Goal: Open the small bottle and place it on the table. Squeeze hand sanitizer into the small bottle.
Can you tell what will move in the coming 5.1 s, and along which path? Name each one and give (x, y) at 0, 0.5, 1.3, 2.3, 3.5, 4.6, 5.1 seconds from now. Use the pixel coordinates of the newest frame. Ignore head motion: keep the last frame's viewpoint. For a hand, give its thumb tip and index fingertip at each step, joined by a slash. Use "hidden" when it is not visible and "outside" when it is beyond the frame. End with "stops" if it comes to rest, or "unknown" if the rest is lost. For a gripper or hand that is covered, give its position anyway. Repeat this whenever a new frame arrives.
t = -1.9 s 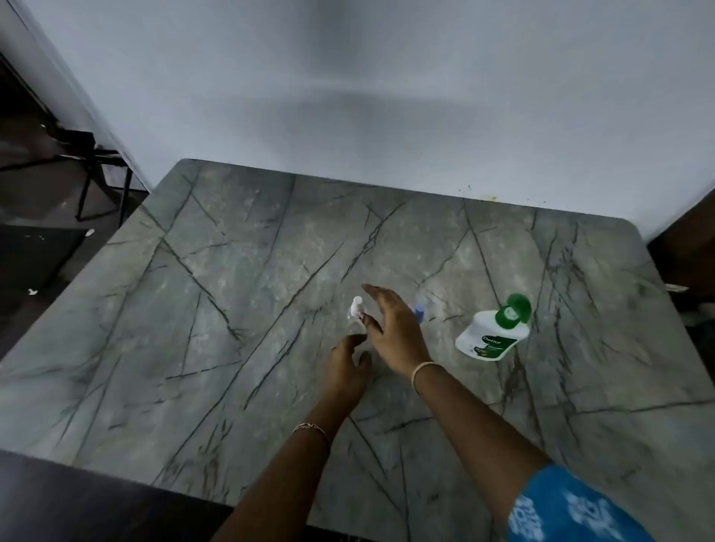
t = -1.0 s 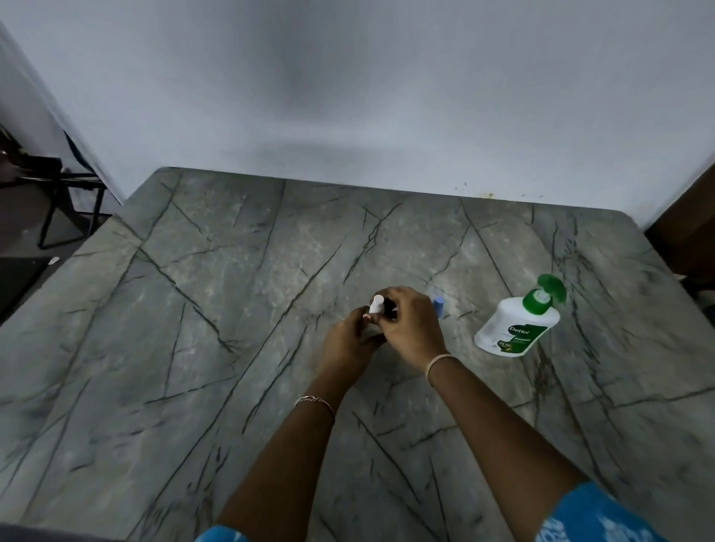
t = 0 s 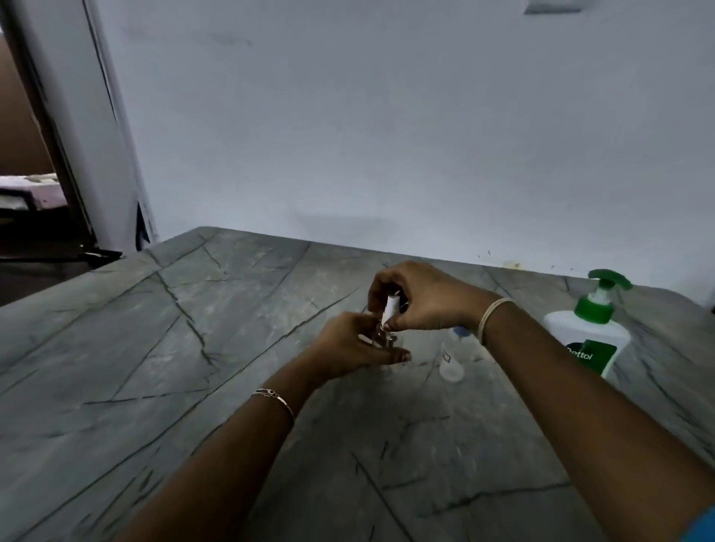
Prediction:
small clear plastic bottle: (383, 339) (382, 340) (381, 342) (384, 341) (392, 344) (440, 377) (457, 382)
white spray cap with tube: (391, 310) (390, 310) (390, 311) (393, 307) (498, 384) (491, 400) (491, 400)
left hand: (409, 356)/(394, 341) (410, 356)/(388, 333) (410, 358)/(390, 341) (412, 360)/(390, 343) (417, 368)/(388, 337) (466, 418)/(440, 367) (479, 423)/(460, 372)
right hand: (385, 324)/(371, 308) (388, 314)/(393, 302) (382, 322)/(394, 298) (379, 316)/(390, 292) (483, 389)/(491, 377) (528, 393)/(528, 375) (584, 347)/(694, 283)

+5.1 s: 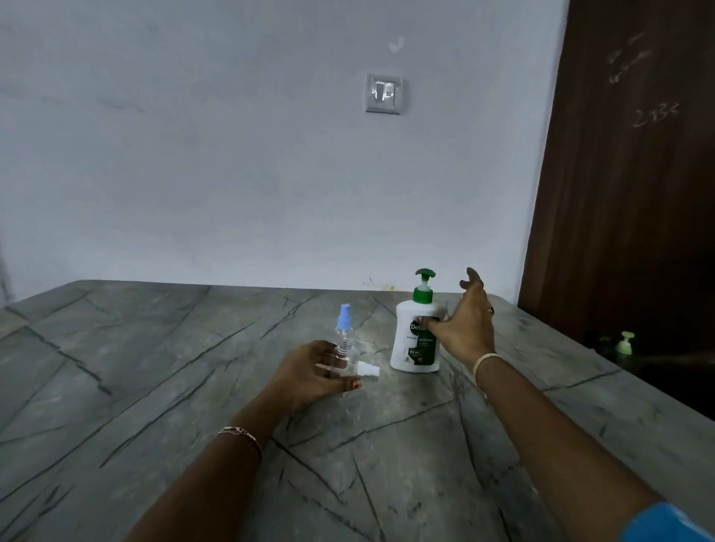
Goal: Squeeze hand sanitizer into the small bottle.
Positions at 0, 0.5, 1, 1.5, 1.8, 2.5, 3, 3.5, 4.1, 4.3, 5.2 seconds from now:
white and green Dettol pump bottle: (417, 334) (422, 340) (419, 349) (419, 375) (420, 380) (407, 383) stops
left hand: (359, 386)/(345, 356) (357, 387)/(344, 362) (363, 380)/(348, 361) (357, 369)/(347, 342) (359, 368)/(350, 343) (359, 362)/(351, 338) (358, 364)/(350, 344) (358, 360)/(350, 339) (355, 357)/(347, 340) stops
right hand: (420, 319)/(467, 270) (410, 320)/(429, 293) (401, 330)/(408, 278) (374, 367)/(368, 288) (375, 374)/(358, 309) (360, 380)/(349, 322) (357, 377)/(348, 323) (376, 378)/(349, 322) (374, 374)/(350, 324) stops

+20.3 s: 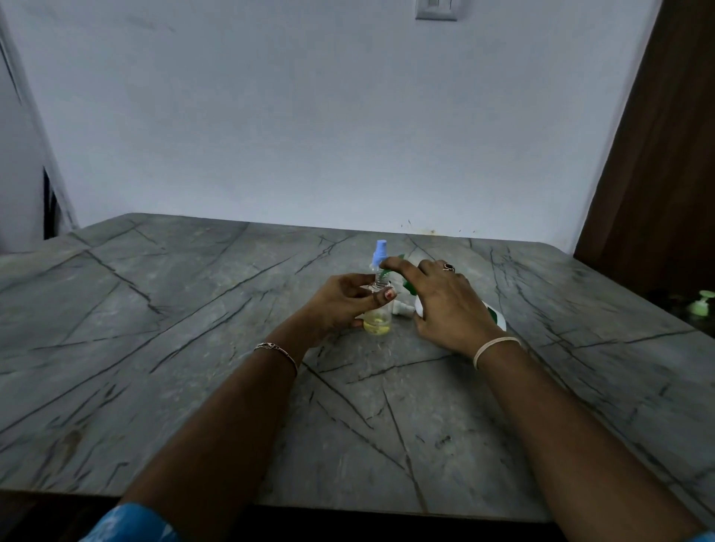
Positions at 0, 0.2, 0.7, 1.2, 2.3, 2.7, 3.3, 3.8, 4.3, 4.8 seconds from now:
left hand: (391, 292)/(385, 280) (394, 293)/(383, 279) (392, 294)/(388, 281) (393, 294)/(390, 280) (392, 292)/(386, 279) (393, 296)/(392, 283) (390, 333)/(384, 279) stops

